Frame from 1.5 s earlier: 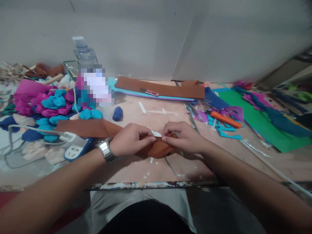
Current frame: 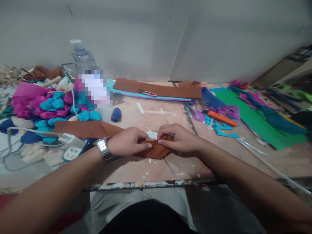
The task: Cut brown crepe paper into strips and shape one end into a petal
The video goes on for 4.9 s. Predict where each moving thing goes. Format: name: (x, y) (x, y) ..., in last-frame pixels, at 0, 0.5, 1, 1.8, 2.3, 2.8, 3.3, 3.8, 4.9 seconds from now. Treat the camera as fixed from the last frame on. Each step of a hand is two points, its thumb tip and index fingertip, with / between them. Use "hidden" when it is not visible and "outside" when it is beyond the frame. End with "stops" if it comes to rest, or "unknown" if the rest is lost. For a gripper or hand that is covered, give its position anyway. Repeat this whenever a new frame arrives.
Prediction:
left hand: (153, 145)/(145, 150) (156, 145)/(147, 151) (156, 142)/(148, 150) (156, 143)/(154, 150) (154, 144)/(152, 150) (154, 142)/(151, 149) (151, 145)/(153, 150) (151, 142)/(152, 148) (145, 137)/(139, 145)
right hand: (159, 142)/(159, 142) (157, 142)/(153, 144) (156, 141)/(154, 143) (157, 140)/(153, 140) (157, 140)/(152, 141) (157, 140)/(153, 142) (158, 140)/(152, 141) (157, 140)/(151, 141) (160, 136)/(159, 137)

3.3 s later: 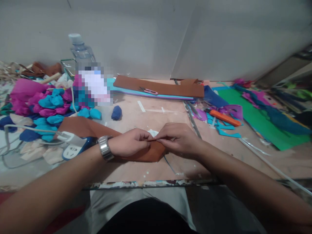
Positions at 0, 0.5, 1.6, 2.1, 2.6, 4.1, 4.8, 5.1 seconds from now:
long brown crepe paper strip: (112, 133) (112, 133) (112, 130) (107, 128) (112, 131) (112, 133) stops
left hand: (152, 144)/(154, 149) (151, 141)/(153, 147) (146, 136)/(140, 144) (139, 128)/(138, 136) (153, 142)/(146, 147) (150, 141)/(155, 147) (145, 142)/(154, 147) (142, 145)/(152, 148)
right hand: (159, 139)/(153, 141) (158, 139)/(152, 140) (161, 135)/(160, 136) (164, 132)/(162, 133) (158, 138)/(156, 139) (158, 141)/(153, 141) (159, 140)/(153, 140) (160, 139)/(152, 140)

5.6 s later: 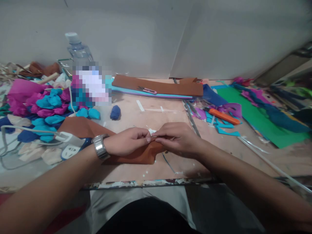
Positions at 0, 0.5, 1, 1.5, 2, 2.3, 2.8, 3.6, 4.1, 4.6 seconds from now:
right hand: (157, 140)/(151, 138) (156, 140)/(153, 140) (155, 140)/(152, 140) (156, 139)/(154, 140) (158, 138)/(155, 140) (157, 139)/(155, 140) (158, 138)/(155, 139) (157, 140)/(154, 141) (159, 139)/(156, 135) (161, 136)/(160, 138)

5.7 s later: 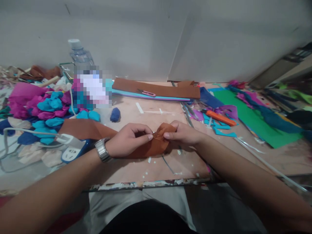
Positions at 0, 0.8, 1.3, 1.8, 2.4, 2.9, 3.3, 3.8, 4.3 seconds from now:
left hand: (154, 136)/(153, 141) (152, 141)/(150, 146) (157, 143)/(153, 148) (157, 142)/(155, 147) (156, 143)/(155, 148) (157, 143)/(155, 147) (157, 143)/(154, 148) (156, 143)/(153, 147) (158, 142)/(156, 146)
right hand: (164, 137)/(159, 140) (163, 140)/(155, 131) (159, 144)/(154, 137) (158, 144)/(153, 134) (157, 139)/(156, 139) (156, 138)/(157, 139) (156, 138)/(158, 142) (156, 137)/(157, 140) (157, 140)/(159, 140)

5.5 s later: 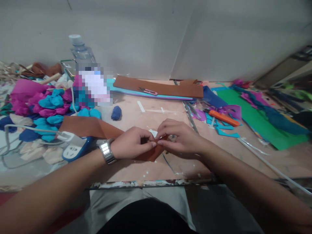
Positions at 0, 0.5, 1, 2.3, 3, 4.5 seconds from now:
left hand: (157, 144)/(153, 149) (158, 142)/(151, 150) (158, 144)/(153, 149) (157, 146)/(147, 153) (155, 142)/(148, 150) (157, 140)/(149, 148)

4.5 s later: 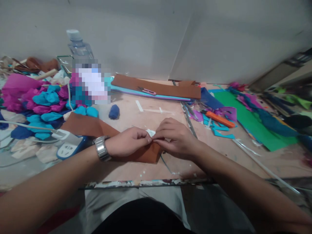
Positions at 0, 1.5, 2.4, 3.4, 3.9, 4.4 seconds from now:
left hand: (155, 140)/(147, 148) (154, 140)/(150, 145) (152, 130)/(150, 137) (154, 135)/(149, 142) (153, 148)/(145, 155) (153, 149)/(146, 154)
right hand: (156, 140)/(152, 141) (155, 140)/(156, 142) (163, 122)/(159, 127) (168, 114)/(162, 116) (160, 147)/(159, 146) (157, 146)/(156, 147)

